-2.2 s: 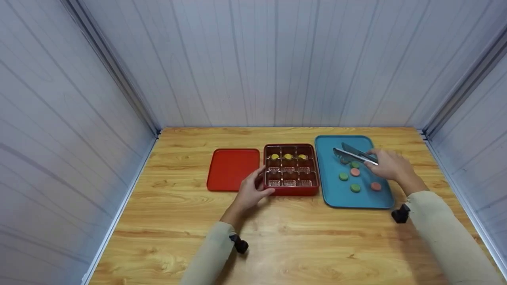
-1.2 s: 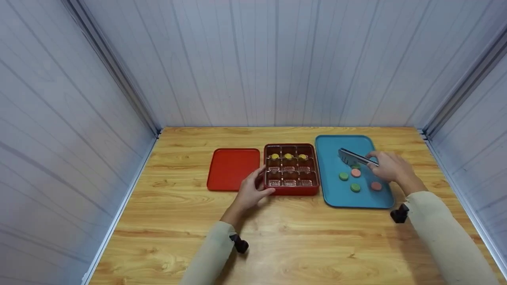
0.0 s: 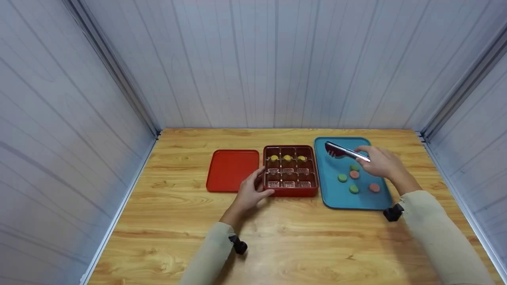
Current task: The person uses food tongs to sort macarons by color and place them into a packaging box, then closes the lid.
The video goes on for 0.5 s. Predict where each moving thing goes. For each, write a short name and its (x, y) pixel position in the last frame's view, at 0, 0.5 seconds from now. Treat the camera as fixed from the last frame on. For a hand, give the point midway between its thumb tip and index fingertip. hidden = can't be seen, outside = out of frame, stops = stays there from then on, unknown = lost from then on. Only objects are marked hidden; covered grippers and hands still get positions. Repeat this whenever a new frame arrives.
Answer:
metal food tongs: (347, 152) (329, 152)
right hand: (352, 155) (334, 154)

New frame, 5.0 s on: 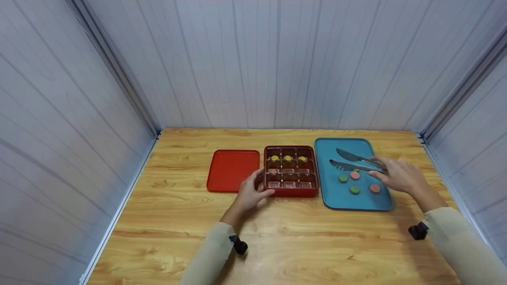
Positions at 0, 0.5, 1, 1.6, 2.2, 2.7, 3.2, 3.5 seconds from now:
metal food tongs: (358, 163) (369, 169) (369, 170) (371, 173) (370, 166) (361, 161) (347, 157) (338, 157)
right hand: (366, 166) (380, 172) (379, 174) (381, 175) (380, 169) (370, 163) (356, 159) (346, 158)

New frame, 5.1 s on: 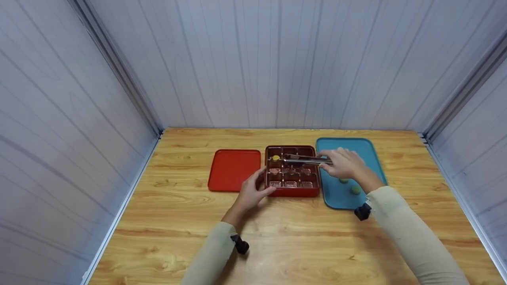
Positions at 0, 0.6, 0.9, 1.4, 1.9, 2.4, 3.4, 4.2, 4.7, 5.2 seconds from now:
metal food tongs: (307, 160) (306, 159) (309, 158) (320, 156) (335, 167) (358, 172) (395, 186) (393, 188) (392, 186) (390, 177)
right hand: (314, 160) (313, 160) (315, 159) (327, 158) (343, 168) (368, 176) (407, 189) (406, 193) (403, 191) (401, 181)

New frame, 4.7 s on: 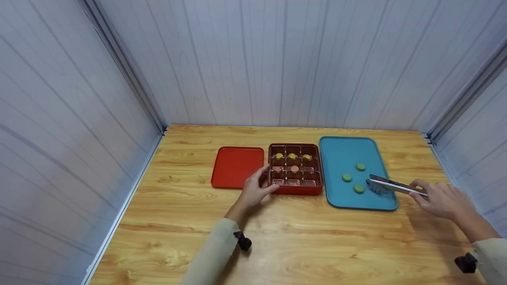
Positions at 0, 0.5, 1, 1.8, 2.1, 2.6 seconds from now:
metal food tongs: (395, 185) (394, 176) (382, 171) (358, 160) (350, 157) (336, 153)
right hand: (407, 190) (405, 180) (392, 174) (367, 163) (360, 161) (345, 157)

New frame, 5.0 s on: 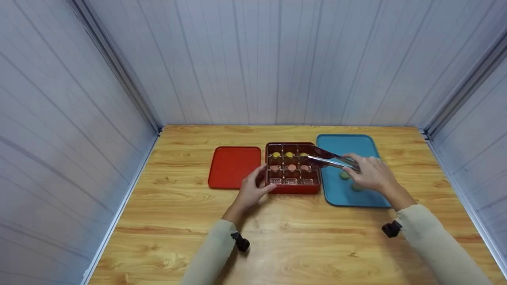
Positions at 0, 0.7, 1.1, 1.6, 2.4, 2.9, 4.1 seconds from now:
metal food tongs: (332, 159) (353, 163) (362, 167) (360, 171) (361, 174) (362, 169) (345, 158)
right hand: (339, 162) (362, 167) (371, 170) (367, 174) (369, 177) (371, 172) (351, 159)

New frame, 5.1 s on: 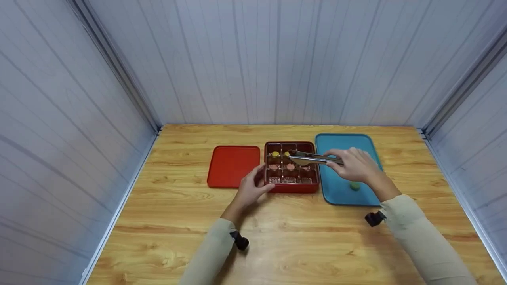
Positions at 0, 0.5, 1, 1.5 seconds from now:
metal food tongs: (314, 158) (304, 159) (305, 160) (322, 156)

